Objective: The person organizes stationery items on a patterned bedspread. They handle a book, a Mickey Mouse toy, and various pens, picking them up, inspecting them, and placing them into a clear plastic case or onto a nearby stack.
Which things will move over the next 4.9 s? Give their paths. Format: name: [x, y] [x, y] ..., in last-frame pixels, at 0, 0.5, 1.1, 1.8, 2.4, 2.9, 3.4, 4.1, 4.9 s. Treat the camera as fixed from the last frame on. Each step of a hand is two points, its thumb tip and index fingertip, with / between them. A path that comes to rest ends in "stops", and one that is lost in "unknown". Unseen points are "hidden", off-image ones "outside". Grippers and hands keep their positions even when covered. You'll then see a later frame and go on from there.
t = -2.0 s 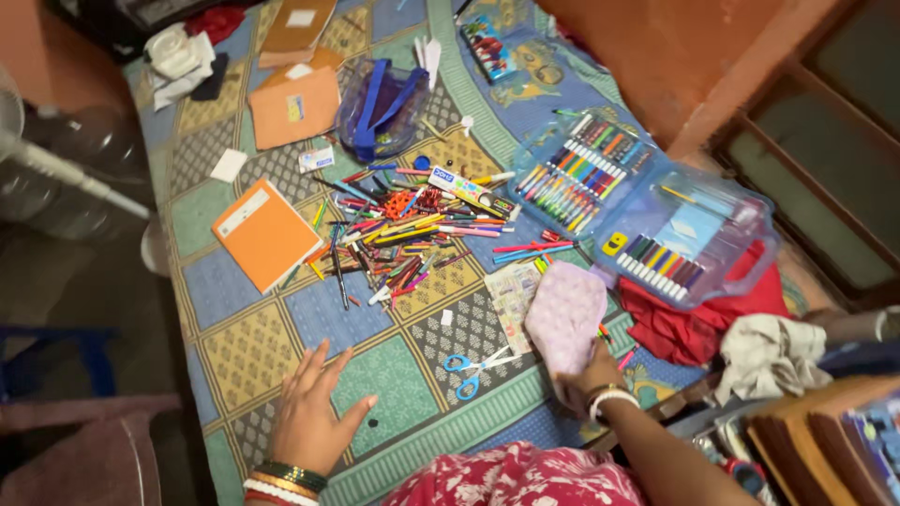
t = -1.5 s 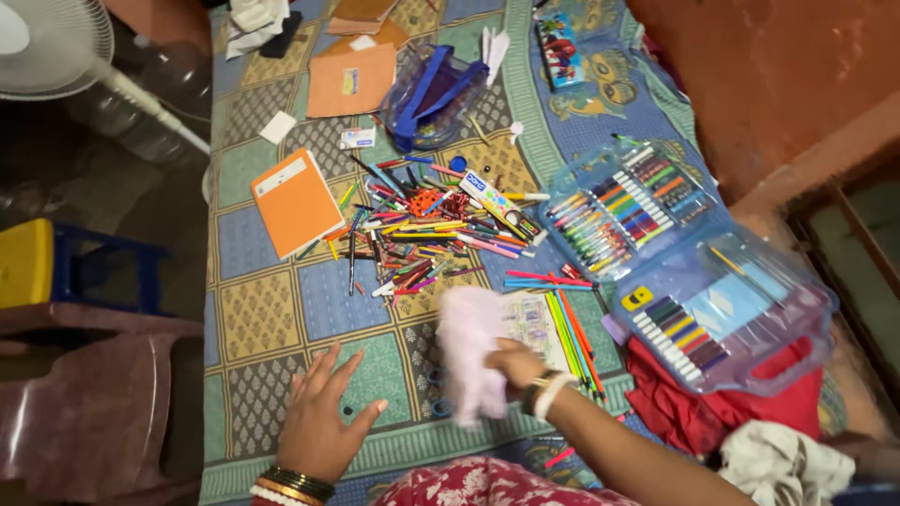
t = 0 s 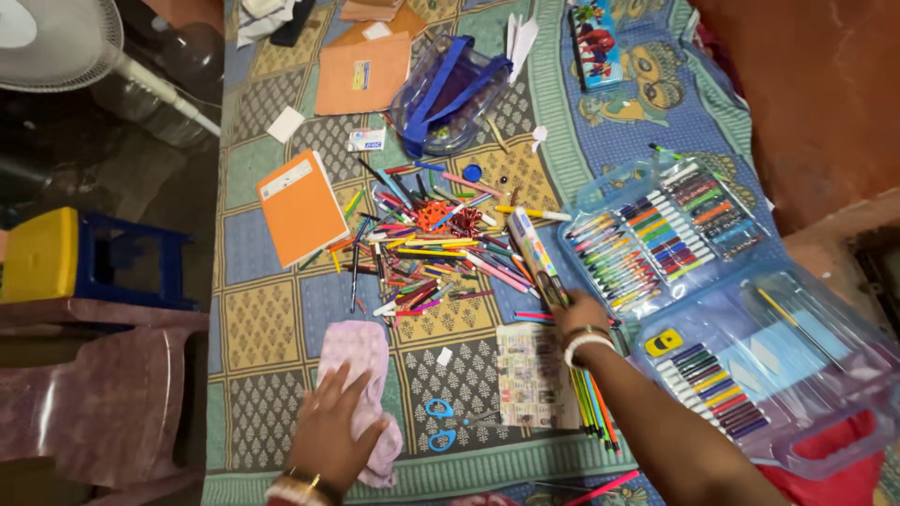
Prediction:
neon pencil box: [536, 259] [562, 322] [495, 408] [448, 403] [438, 404] [428, 412] [390, 422] [288, 486] [243, 484]
neon orange pencil: [600, 408] [600, 408] [600, 408] [600, 408] [600, 408] [591, 385] [613, 409] outside outside
neon blue pencil: [595, 408] [595, 408] [595, 408] [595, 408] [595, 408] [599, 386] [601, 439] outside outside
left hand: [383, 422]/[367, 369] [472, 383]/[477, 313] [455, 406]/[447, 360] [425, 413]/[408, 366] [420, 418]/[403, 374] [418, 420]/[402, 375] [398, 411]/[390, 367] [348, 429]/[344, 378] [324, 428]/[315, 378]
right hand: [553, 309]/[565, 301] [614, 350]/[614, 333] [554, 352]/[544, 332] [592, 385]/[602, 373] [614, 378]/[613, 375] [612, 394]/[620, 391] [618, 383]/[620, 383] [525, 378]/[528, 372] [438, 367]/[441, 357]

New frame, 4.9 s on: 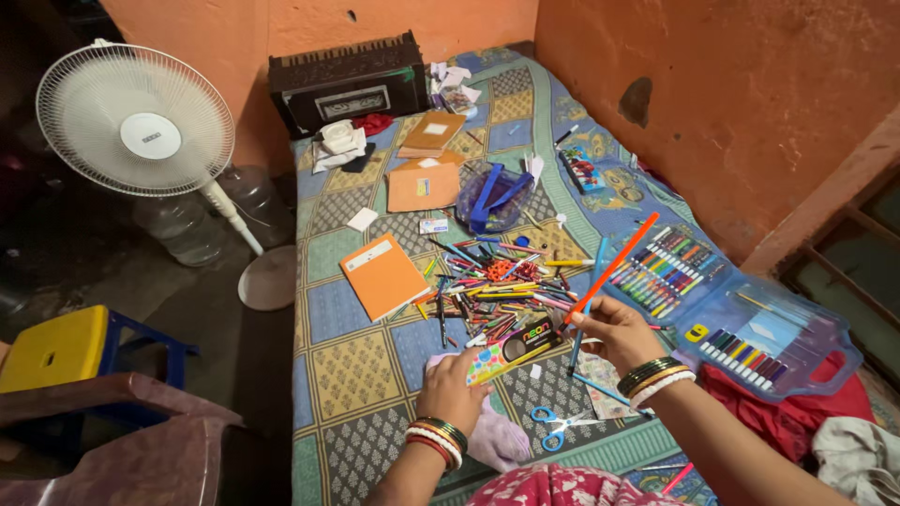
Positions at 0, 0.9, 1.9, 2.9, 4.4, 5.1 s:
neon pencil box: [512, 351] [515, 352] [516, 357] [514, 358] [522, 354] [525, 369]
neon orange pencil: [610, 270] [619, 295] hidden hidden hidden hidden
neon blue pencil: [589, 302] [581, 316] [610, 298] [624, 298] [592, 334] hidden
left hand: [488, 389]/[476, 350] [495, 389]/[481, 353] [493, 396]/[480, 358] [494, 396]/[478, 359] [504, 394]/[490, 353] [505, 401]/[494, 364]
right hand: [577, 317]/[576, 313] [570, 332]/[568, 331] [600, 305]/[597, 296] [610, 306]/[605, 301] [609, 316]/[596, 304] [655, 416]/[657, 415]

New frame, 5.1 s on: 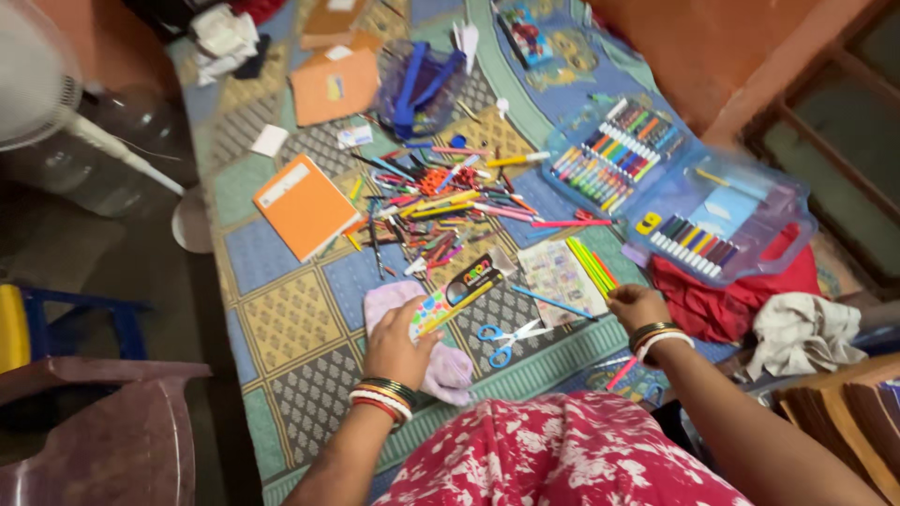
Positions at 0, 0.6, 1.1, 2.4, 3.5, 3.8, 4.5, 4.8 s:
neon pencil box: [456, 295] [473, 289] [481, 287] [461, 306] [464, 303] [471, 306] [496, 307] [499, 307]
neon blue pencil: [553, 302] [562, 302] [564, 297] [564, 231] hidden hidden hidden hidden
neon pink pencil: [623, 371] [623, 371] [623, 371] [623, 371] [623, 371] [623, 371] [623, 371] [642, 358]
left hand: [438, 333]/[422, 296] [458, 323]/[440, 289] [466, 321]/[449, 288] [442, 350]/[425, 312] [446, 343]/[430, 306] [450, 344]/[437, 305] [476, 338]/[466, 302] [478, 338]/[467, 301]
right hand: [607, 302]/[609, 299] [601, 334]/[604, 329] [595, 349]/[593, 340] [522, 264]/[523, 258] [574, 240]/[571, 232] [608, 296]/[609, 297] [631, 371]/[643, 371] [622, 370]/[642, 370]

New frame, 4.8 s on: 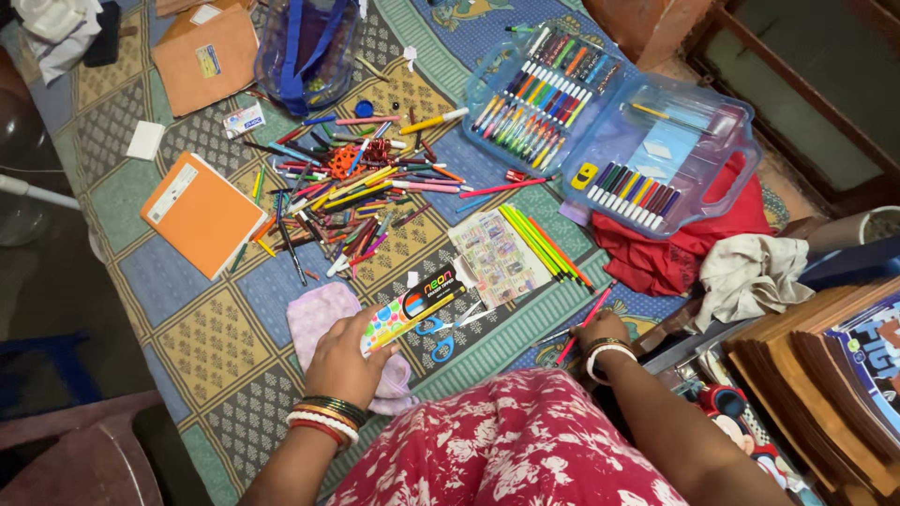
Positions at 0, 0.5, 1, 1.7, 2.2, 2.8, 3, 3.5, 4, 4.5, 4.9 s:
neon pencil box: [413, 306] [402, 306] [386, 316] [381, 329] [386, 339] [390, 353] [390, 356] [368, 328] [370, 332] [389, 328] [384, 320]
neon pink pencil: [585, 323] [615, 295] [585, 252] [493, 294] [492, 303] [503, 317] [507, 318] [497, 283] [499, 279] [482, 274] hidden
left hand: [392, 347]/[376, 306] [382, 348]/[366, 308] [366, 364]/[346, 321] [356, 376]/[337, 332] [357, 383]/[342, 339] [357, 390]/[348, 345] [358, 393]/[349, 347] [319, 357]/[307, 321] [319, 362]/[312, 320] [354, 365]/[340, 323] [362, 366]/[340, 321]
right hand: [573, 329]/[593, 325] [615, 319]/[616, 315] [625, 288]/[618, 277] [537, 315]/[532, 307] [526, 313]/[527, 311] [537, 317]/[541, 313] [542, 317]/[547, 313] [555, 292]/[555, 288] [534, 300]/[538, 293] [497, 270]/[510, 233] [525, 245]/[522, 218]

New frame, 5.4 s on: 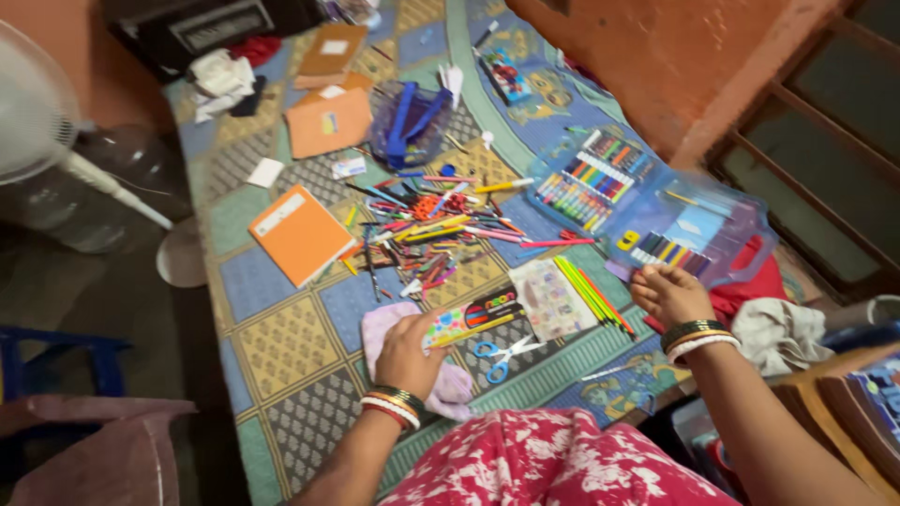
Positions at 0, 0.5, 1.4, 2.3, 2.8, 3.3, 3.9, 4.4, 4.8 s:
neon pencil box: [474, 316] [494, 311] [508, 285] [499, 291] [494, 302] stops
neon orange pencil: [602, 298] [602, 298] [588, 309] [674, 214] [631, 245] [611, 253] [579, 250] [551, 261] hidden
left hand: [449, 349]/[440, 309] [467, 335]/[462, 300] [468, 307]/[468, 269] [467, 324]/[462, 286] [460, 331]/[453, 295] [467, 339]/[457, 303] stops
right hand: [650, 270]/[647, 268] [626, 331]/[634, 323] [598, 351]/[599, 343] [638, 235]/[633, 233] [597, 256]/[595, 252] [579, 265]/[577, 257] [611, 247]/[628, 225] [577, 263]/[568, 248] [558, 283]/[539, 277]

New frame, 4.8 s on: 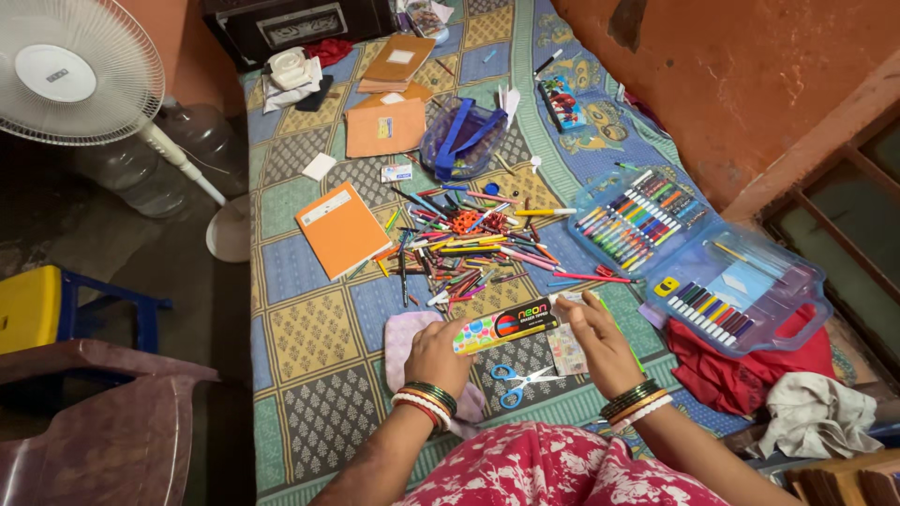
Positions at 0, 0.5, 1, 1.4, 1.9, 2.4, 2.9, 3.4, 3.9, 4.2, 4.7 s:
neon pencil box: [505, 326] [500, 328] [496, 323] [505, 318] [523, 317] [517, 315] [490, 317] stops
neon green pencil: [598, 301] [598, 301] [598, 301] [598, 301] [634, 309] [649, 299] [655, 298] [639, 282] [618, 282] [620, 282] [604, 290]
left hand: [472, 358]/[465, 320] [468, 357]/[465, 320] [467, 355]/[461, 318] [480, 343]/[474, 310] [499, 338]/[495, 305] [492, 339]/[485, 305] [462, 351]/[454, 314] [453, 355]/[444, 317] [461, 350]/[450, 313] stops
right hand: [574, 315]/[557, 306] [582, 314]/[556, 314] [666, 337]/[667, 341] [642, 367]/[647, 362] [625, 375]/[631, 369] [633, 363]/[640, 360] [624, 327]/[630, 322] [613, 284]/[615, 281] [599, 279]/[603, 275] [600, 279]/[604, 277] [584, 291]/[587, 287]

